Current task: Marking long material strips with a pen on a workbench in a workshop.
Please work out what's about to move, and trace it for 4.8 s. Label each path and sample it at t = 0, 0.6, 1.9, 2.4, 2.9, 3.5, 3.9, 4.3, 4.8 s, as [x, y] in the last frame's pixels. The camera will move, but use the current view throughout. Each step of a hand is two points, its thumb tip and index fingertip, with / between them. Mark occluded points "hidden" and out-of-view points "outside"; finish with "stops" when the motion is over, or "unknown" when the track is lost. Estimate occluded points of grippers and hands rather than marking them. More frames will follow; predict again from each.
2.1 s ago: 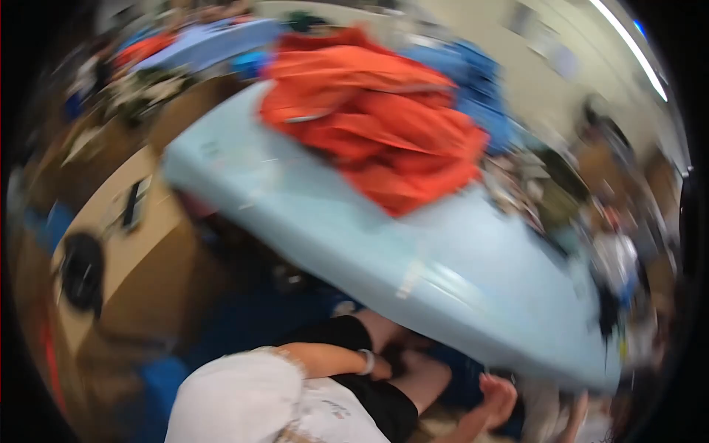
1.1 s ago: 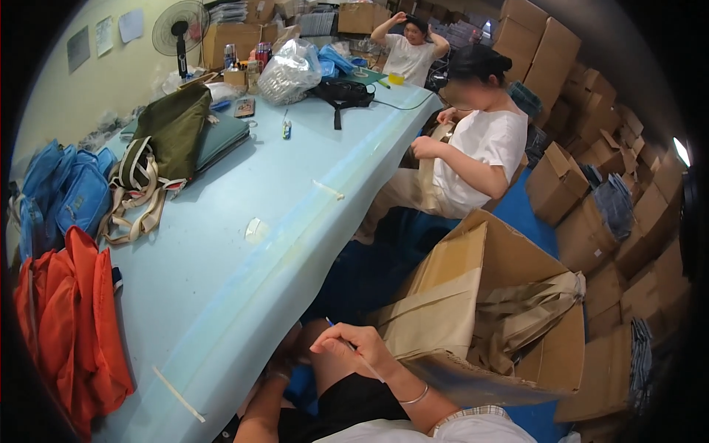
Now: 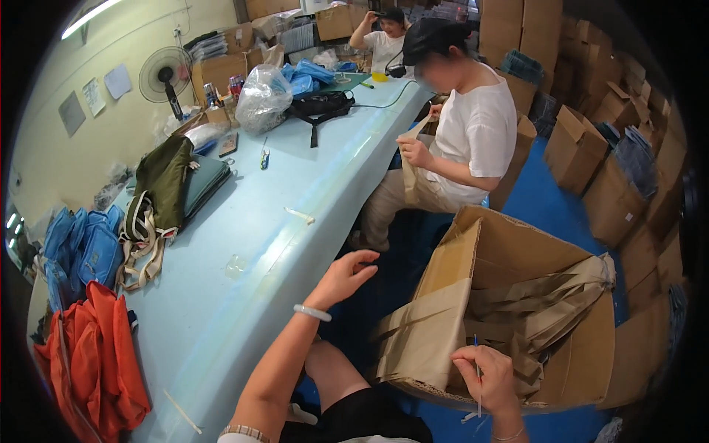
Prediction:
thin blue-tipped pen: [479, 374] [478, 373] [482, 370] [482, 369] [444, 353] [175, 379] [177, 381] [169, 401] [151, 403]
long beige fabric strip: [418, 128] [418, 128] [405, 142] [367, 175] [255, 268] [192, 394] [175, 405] [178, 399] [185, 385]
left hand: [375, 268]/[375, 255] [383, 244]/[383, 235] [376, 153]/[379, 158] [334, 194]/[329, 203] [203, 303]/[203, 305] [165, 424]/[164, 418] outside outside outside
right hand: [457, 358]/[458, 357] [457, 359]/[460, 356] [463, 355]/[465, 349] [464, 352]/[467, 350] [413, 352]/[412, 345] [174, 392]/[168, 384] [174, 393]/[169, 386] [163, 409]/[156, 400] [165, 413]/[162, 412]

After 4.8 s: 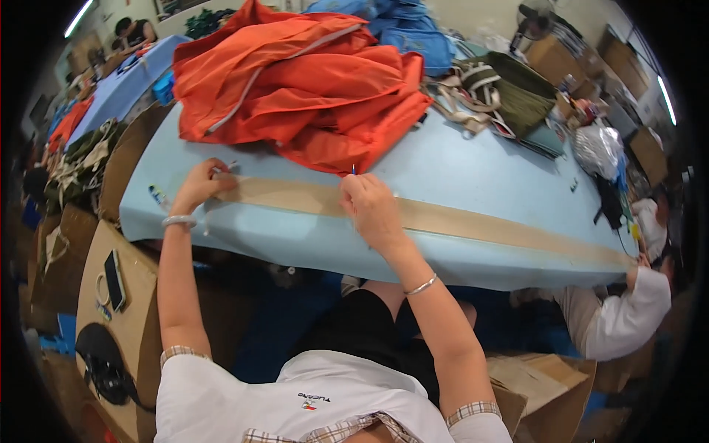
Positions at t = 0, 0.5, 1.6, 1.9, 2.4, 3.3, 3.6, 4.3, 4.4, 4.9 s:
thin blue-tipped pen: [354, 175] [429, 228] [412, 221] [413, 243] [453, 245] [435, 255] [429, 254] [410, 250] [413, 252] [431, 262]
long beige fabric strip: [427, 218] [417, 216] [482, 228] [499, 236] [469, 229] [459, 233] [473, 233] [490, 232] [477, 226] [459, 226]
left hand: [233, 186]/[226, 173] [241, 180]/[235, 165] [325, 232]/[335, 203] [325, 233]/[333, 204] [349, 235]/[356, 206] [265, 214]/[257, 190] [262, 210]/[260, 188] [229, 207]/[227, 187] [235, 205]/[231, 189] [384, 227]/[390, 213]
right hand: [348, 195]/[354, 193] [417, 224]/[420, 222] [403, 227]/[405, 220] [407, 231]/[413, 232] [438, 239]/[441, 222] [422, 241]/[426, 230] [418, 241]/[423, 223] [401, 238]/[412, 230] [395, 240]/[400, 220] [414, 243]/[417, 221]

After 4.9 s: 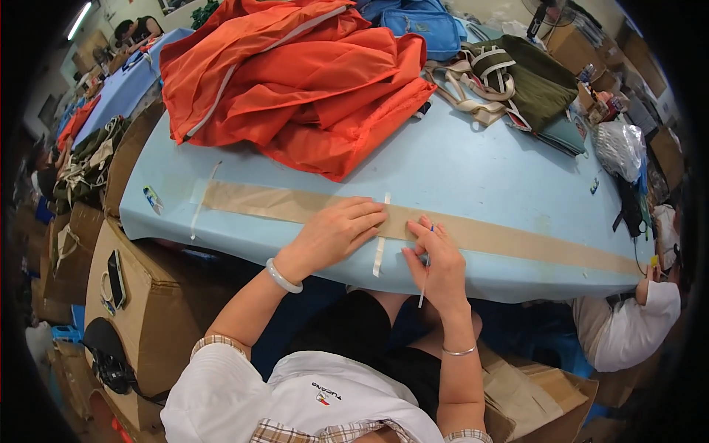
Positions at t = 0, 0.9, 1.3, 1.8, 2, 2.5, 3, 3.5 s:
thin blue-tipped pen: [427, 271] [460, 255] [425, 208] [430, 209] [430, 208] [426, 207] stops
right hand: [409, 249]/[412, 225] [429, 227]/[424, 215] [412, 205]/[411, 202] [410, 205]/[414, 205] stops

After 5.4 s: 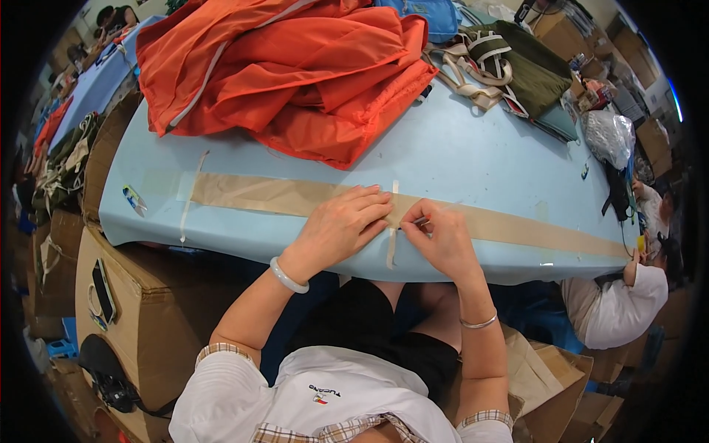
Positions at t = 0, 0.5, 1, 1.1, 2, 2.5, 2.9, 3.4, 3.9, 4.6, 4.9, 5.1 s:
thin blue-tipped pen: [427, 220] [590, 231] [584, 235] [585, 235] [589, 242] [580, 235] [580, 234] [580, 234] [580, 236] [582, 240] [583, 246] [584, 249]
long beige fabric strip: [476, 223] [500, 224] [544, 233] stops
left hand: [383, 223]/[387, 206] [364, 219]/[372, 204] [349, 208]/[353, 200] [352, 204]/[357, 195] [559, 244]/[564, 240] stops
right hand: [407, 221]/[411, 220] [585, 224]/[583, 225] [580, 228]/[579, 230] [578, 227]/[577, 228] [581, 233]/[580, 234] [575, 230]/[574, 232] [575, 229]/[574, 231] [575, 229]/[573, 232] [575, 231]/[573, 233] [575, 238]/[574, 240] [575, 245]/[574, 246] [575, 248]/[574, 250]

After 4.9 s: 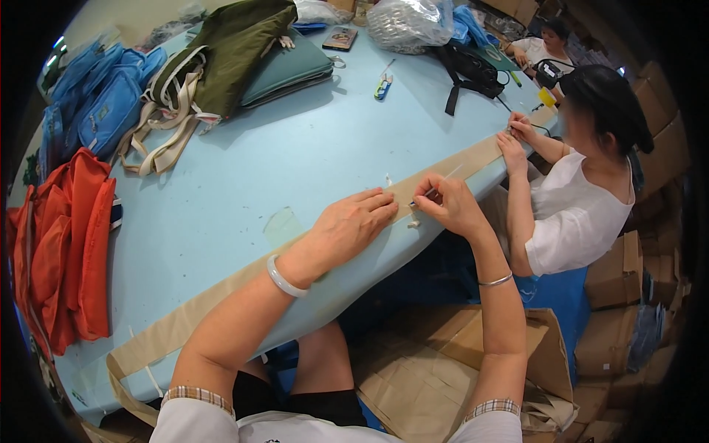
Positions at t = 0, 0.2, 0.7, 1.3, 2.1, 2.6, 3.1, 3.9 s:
thin blue-tipped pen: [435, 187] [439, 190] [442, 195] [431, 212] [444, 173] hidden hidden hidden
long beige fabric strip: [354, 223] [353, 222] [355, 221] [358, 220] [292, 232] [294, 233] [310, 217] [357, 210]
right hand: [418, 197]/[422, 196] [420, 201]/[424, 200] [422, 204]/[426, 203] [420, 195]/[416, 190] [433, 166]/[429, 159] [451, 196]/[438, 177] [439, 168]/[441, 163] [401, 184]/[407, 175]

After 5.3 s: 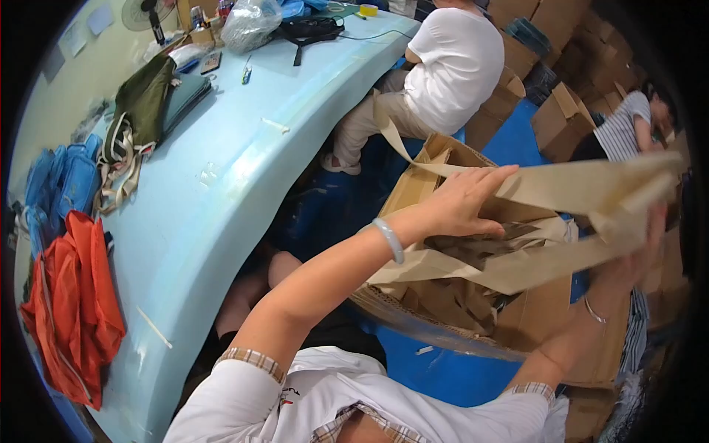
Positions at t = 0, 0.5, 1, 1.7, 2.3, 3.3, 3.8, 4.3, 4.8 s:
thin blue-tipped pen: hidden hidden hidden hidden [458, 208] [437, 245] [425, 266] [423, 263] [426, 260]
long beige fabric strip: [609, 194] [590, 199] [500, 244] [421, 247] [392, 231] [381, 254] stops
left hand: [496, 219]/[511, 164] [425, 173]/[441, 162] [470, 239]/[482, 231] [465, 309]/[467, 298] [373, 273]/[386, 255] [293, 268]/[299, 249] [316, 217]/[323, 203] [320, 153]/[325, 146] [329, 141]/[334, 136]
right hand: [618, 170]/[632, 133] [640, 187]/[645, 177] [515, 226]/[521, 215] [484, 235]/[490, 225] [434, 198]/[434, 203] [360, 204]/[359, 210] [400, 258]/[397, 255] stops

